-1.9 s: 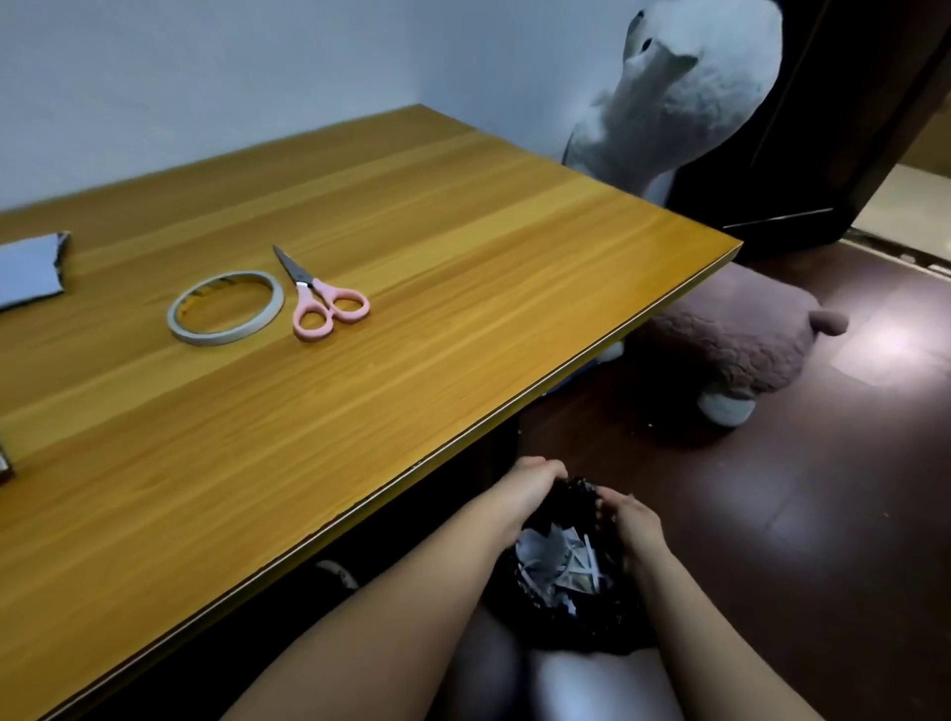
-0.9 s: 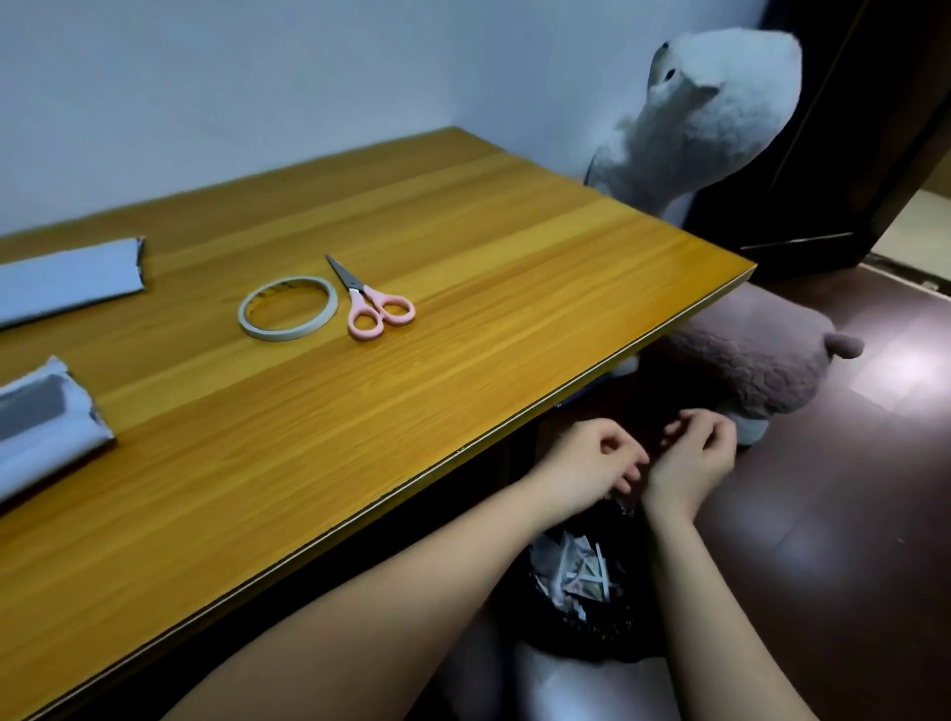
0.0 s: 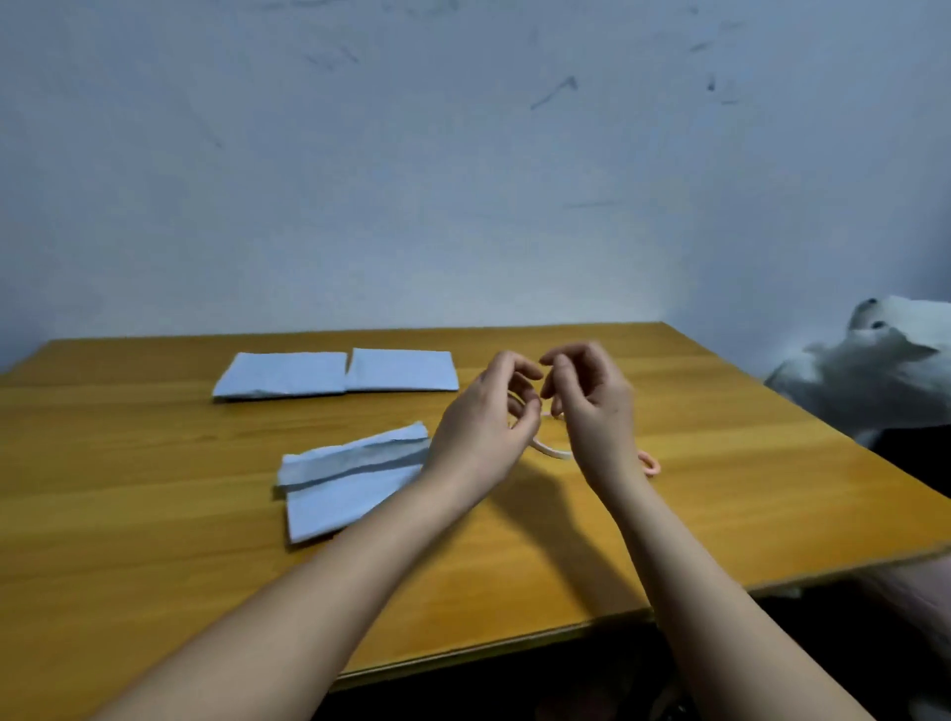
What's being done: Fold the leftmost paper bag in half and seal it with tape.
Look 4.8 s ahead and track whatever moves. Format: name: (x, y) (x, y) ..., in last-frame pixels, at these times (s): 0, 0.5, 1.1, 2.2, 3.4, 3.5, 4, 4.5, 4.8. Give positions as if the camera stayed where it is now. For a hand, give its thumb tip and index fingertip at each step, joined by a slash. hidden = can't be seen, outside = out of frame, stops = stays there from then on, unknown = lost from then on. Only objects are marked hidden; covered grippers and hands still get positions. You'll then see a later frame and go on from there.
white paper bag: (354, 480) (354, 480) (378, 487) (384, 493) (383, 499) stops
left hand: (538, 397)/(537, 374) (308, 410)/(340, 391) (307, 478)/(313, 434) (294, 456)/(263, 423) (289, 443)/(273, 417) (290, 444)/(274, 417) (291, 445)/(274, 419) (291, 442)/(281, 415) (290, 445)/(285, 421)
right hand: (558, 356)/(546, 361) (374, 445)/(364, 416) (397, 431)/(388, 434) (395, 418)/(397, 403) (398, 421)/(400, 397) stops

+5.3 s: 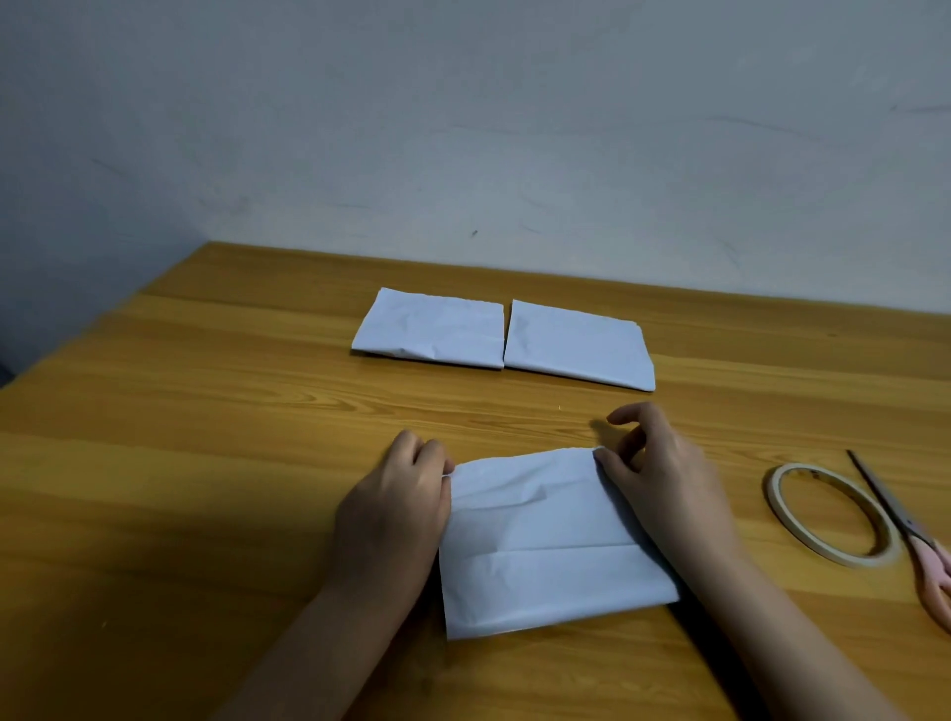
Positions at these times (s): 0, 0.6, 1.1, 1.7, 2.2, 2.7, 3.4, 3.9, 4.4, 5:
left hand: (437, 499)/(444, 486) (433, 544)/(456, 516) (439, 531)/(451, 488) (404, 559)/(435, 531) (416, 534)/(443, 511) (426, 538)/(447, 499) (431, 506)/(440, 481) (413, 535)/(431, 520) (419, 522)/(434, 524) (411, 501)/(440, 491)
right hand: (598, 447)/(611, 418) (441, 516)/(440, 459) (449, 537)/(456, 467) (536, 484)/(548, 443) (544, 503)/(589, 441) (422, 541)/(434, 457) (438, 509)/(453, 456) (516, 500)/(530, 460) (553, 504)/(576, 441) (572, 511)/(600, 448)

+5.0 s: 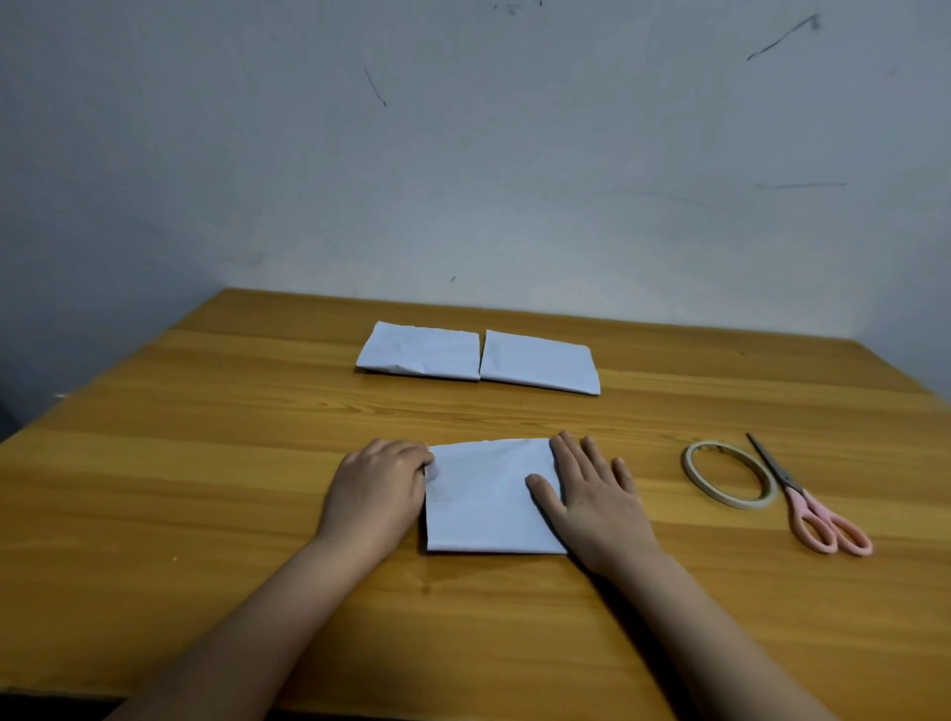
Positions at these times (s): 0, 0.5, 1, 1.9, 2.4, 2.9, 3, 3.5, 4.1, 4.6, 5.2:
white paper bag: (510, 497) (509, 495) (511, 497) (488, 450) (368, 410) (301, 348) (298, 331) (308, 346) stops
left hand: (409, 469)/(431, 466) (508, 479)/(493, 427) (479, 461)/(455, 422) (456, 429)/(457, 408) (335, 392)/(339, 383) (257, 342)/(254, 331) (252, 332)/(246, 320) (264, 335)/(258, 323) (305, 344)/(309, 329) (311, 343)/(313, 324) (330, 347)/(324, 331)
right hand: (532, 472)/(554, 430) (519, 460)/(533, 417) (516, 467)/(522, 434) (510, 404)/(515, 390) (405, 378)/(406, 390) (343, 327)/(345, 338) (330, 317)/(349, 322) (354, 358)/(365, 338) (315, 358)/(330, 346) (357, 348)/(377, 318) (374, 358)/(403, 336)

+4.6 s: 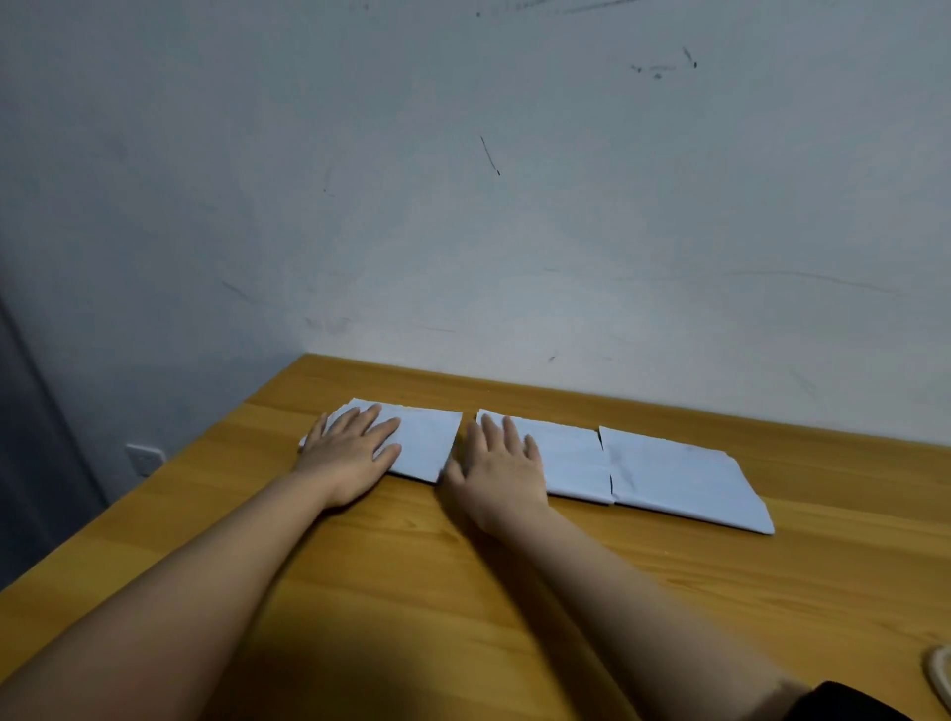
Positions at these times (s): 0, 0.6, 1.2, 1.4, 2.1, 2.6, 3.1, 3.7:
roll of white tape: (939, 672) (939, 672) (939, 672) (939, 672) (939, 672) (894, 632) (816, 532) (815, 519)
pink-handled scissors: outside outside outside outside outside outside (926, 593) (906, 567)
left hand: (397, 439)/(399, 412) (418, 445)/(410, 420) (450, 430)/(445, 401) (529, 448)/(525, 421) outside outside (848, 530)/(853, 536) (841, 526)/(850, 520)
right hand: (453, 453)/(474, 412) (471, 466)/(501, 434) (527, 455)/(539, 430) (597, 475)/(600, 449) outside outside (942, 565)/outside (940, 550)/outside

